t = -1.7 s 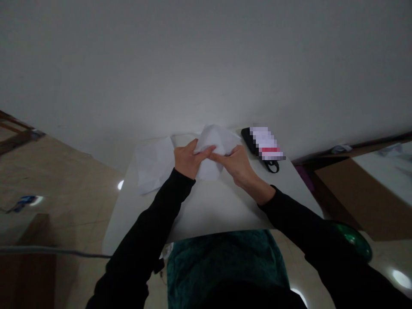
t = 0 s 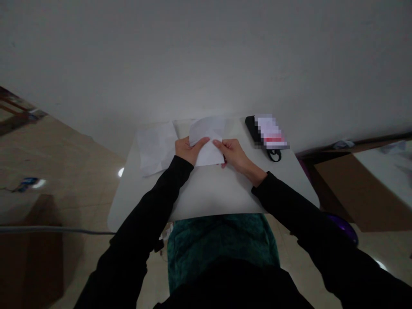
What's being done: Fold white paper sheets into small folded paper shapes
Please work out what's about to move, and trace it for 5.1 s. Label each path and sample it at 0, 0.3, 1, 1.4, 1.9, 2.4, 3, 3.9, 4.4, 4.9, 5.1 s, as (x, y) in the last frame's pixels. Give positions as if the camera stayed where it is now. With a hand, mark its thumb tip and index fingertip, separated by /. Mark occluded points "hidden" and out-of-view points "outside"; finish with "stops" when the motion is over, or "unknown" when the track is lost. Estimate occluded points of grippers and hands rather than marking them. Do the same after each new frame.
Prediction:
small folded white paper: (207, 141) (203, 137) (205, 141) (213, 145) (218, 148) (212, 141) (210, 144) (220, 151) (226, 155) stops
left hand: (208, 138)/(202, 146) (204, 135)/(197, 145) (208, 137)/(202, 144) (215, 142)/(210, 146) (221, 146)/(214, 149) (212, 139)/(210, 147) (212, 147)/(204, 128) (218, 142)/(214, 144) (221, 143)/(215, 147) (221, 145)/(212, 143) (222, 145)/(213, 142)
right hand: (212, 139)/(217, 154) (212, 141)/(215, 155) (216, 145)/(218, 150) (225, 134)/(226, 140) (238, 125)/(235, 122) (226, 148)/(216, 146) (224, 146)/(227, 154) (227, 140)/(225, 144) (229, 142)/(230, 149) stops

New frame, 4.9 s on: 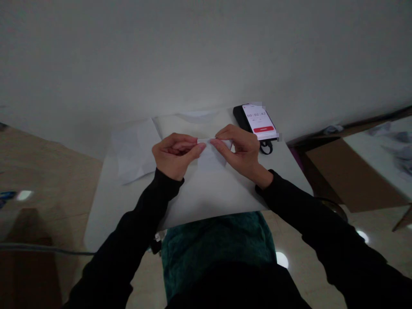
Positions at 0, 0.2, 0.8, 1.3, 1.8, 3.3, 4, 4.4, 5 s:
small folded white paper: (211, 154) (212, 153) (212, 154) (213, 159) (213, 161) (224, 141) (221, 144) (211, 156) (204, 152)
left hand: (205, 144)/(194, 143) (205, 145)/(195, 142) (203, 142)/(198, 139) (208, 145)/(202, 143) (207, 144)/(202, 142) (219, 158)/(211, 149) (211, 146)/(203, 153) (218, 148)/(208, 136) (202, 139)/(204, 149)
right hand: (212, 142)/(216, 149) (212, 142)/(216, 148) (211, 141)/(216, 146) (208, 143)/(216, 147) (208, 139)/(209, 143) (239, 118)/(233, 121) (232, 121)/(226, 125) (212, 138)/(208, 141) (205, 142)/(207, 148)

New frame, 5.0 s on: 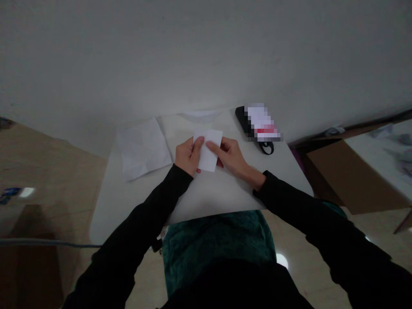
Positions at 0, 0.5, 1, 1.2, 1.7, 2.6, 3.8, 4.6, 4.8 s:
small folded white paper: (207, 150) (206, 149) (209, 149) (210, 151) (202, 142) (197, 140) (212, 135) (199, 138) (198, 140)
left hand: (204, 138)/(206, 148) (211, 144)/(204, 153) (208, 141)/(206, 152) (210, 142)/(208, 154) (202, 137)/(201, 145) (205, 139)/(201, 152) (201, 139)/(205, 139) (199, 137)/(191, 128) (195, 135)/(194, 131)
right hand: (208, 141)/(209, 147) (213, 136)/(215, 145) (220, 131)/(216, 141) (223, 132)/(221, 146) (205, 144)/(209, 163) (207, 143)/(213, 154) (223, 127)/(228, 135) (211, 137)/(210, 142) (216, 129)/(211, 135)

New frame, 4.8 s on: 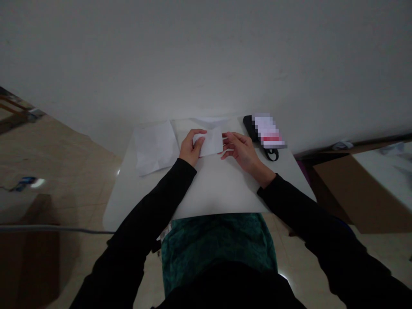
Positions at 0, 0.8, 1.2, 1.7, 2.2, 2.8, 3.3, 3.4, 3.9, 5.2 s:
small folded white paper: (209, 142) (215, 138) (211, 153) (199, 186) (198, 189) (194, 185) (195, 184) (195, 184) (196, 184) (203, 186)
left hand: (206, 138)/(205, 134) (217, 146)/(204, 126) (202, 147)/(192, 133) (195, 189)/(197, 177) (199, 212)/(198, 207) (197, 199)/(195, 203) (195, 200)/(197, 198) (195, 202)/(197, 199) (188, 204)/(197, 205) (201, 208)/(211, 196)
right hand: (226, 133)/(221, 138) (221, 150)/(218, 148) (222, 164)/(212, 152) (220, 204)/(206, 200) (217, 206)/(209, 202) (209, 189)/(214, 193) (207, 185)/(215, 192) (207, 184)/(215, 192) (207, 183)/(214, 192) (213, 198)/(209, 194)

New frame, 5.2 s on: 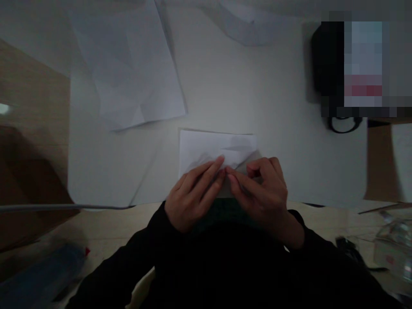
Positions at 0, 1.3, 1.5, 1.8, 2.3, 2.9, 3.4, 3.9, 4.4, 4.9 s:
small folded white paper: (218, 156) (217, 157) (216, 157) (214, 156) (209, 158) (210, 164) (211, 160) (213, 159) stops
left hand: (214, 187)/(230, 174) (213, 188)/(225, 173) (210, 187)/(225, 172) (208, 188)/(225, 172) (211, 193)/(227, 177) (198, 191)/(211, 186) (211, 172)/(201, 171) (212, 165)/(200, 165) (213, 164)/(200, 162) (211, 159)/(199, 159)
right hand: (233, 178)/(227, 171) (217, 195)/(224, 203) (229, 181)/(238, 194) (248, 158)/(256, 175) (234, 183)/(224, 176) (232, 180)/(225, 177) (236, 186)/(222, 179) (241, 193)/(223, 186) (240, 194)/(220, 189) (239, 195)/(220, 188)

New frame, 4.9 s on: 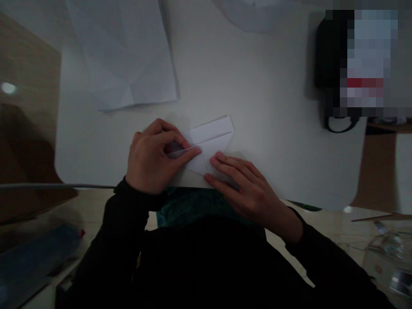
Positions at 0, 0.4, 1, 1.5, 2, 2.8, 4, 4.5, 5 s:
small folded white paper: (201, 146) (201, 146) (201, 146) (197, 147) (198, 147) (196, 147) (209, 165) (202, 153) (203, 150)
left hand: (198, 148)/(187, 148) (199, 148)/(189, 147) (197, 144)/(187, 140) (193, 183)/(201, 176) (188, 185)/(192, 165) (202, 194)/(216, 184) (206, 174)/(211, 148) (201, 175)/(206, 151) (200, 171)/(208, 152)
right hand: (224, 187)/(205, 178) (222, 189)/(205, 178) (220, 185)/(200, 173) (218, 181)/(198, 172) (219, 180)/(197, 173) (218, 179)/(198, 168) (241, 153)/(213, 143) (225, 169)/(218, 145) (227, 163)/(212, 152)

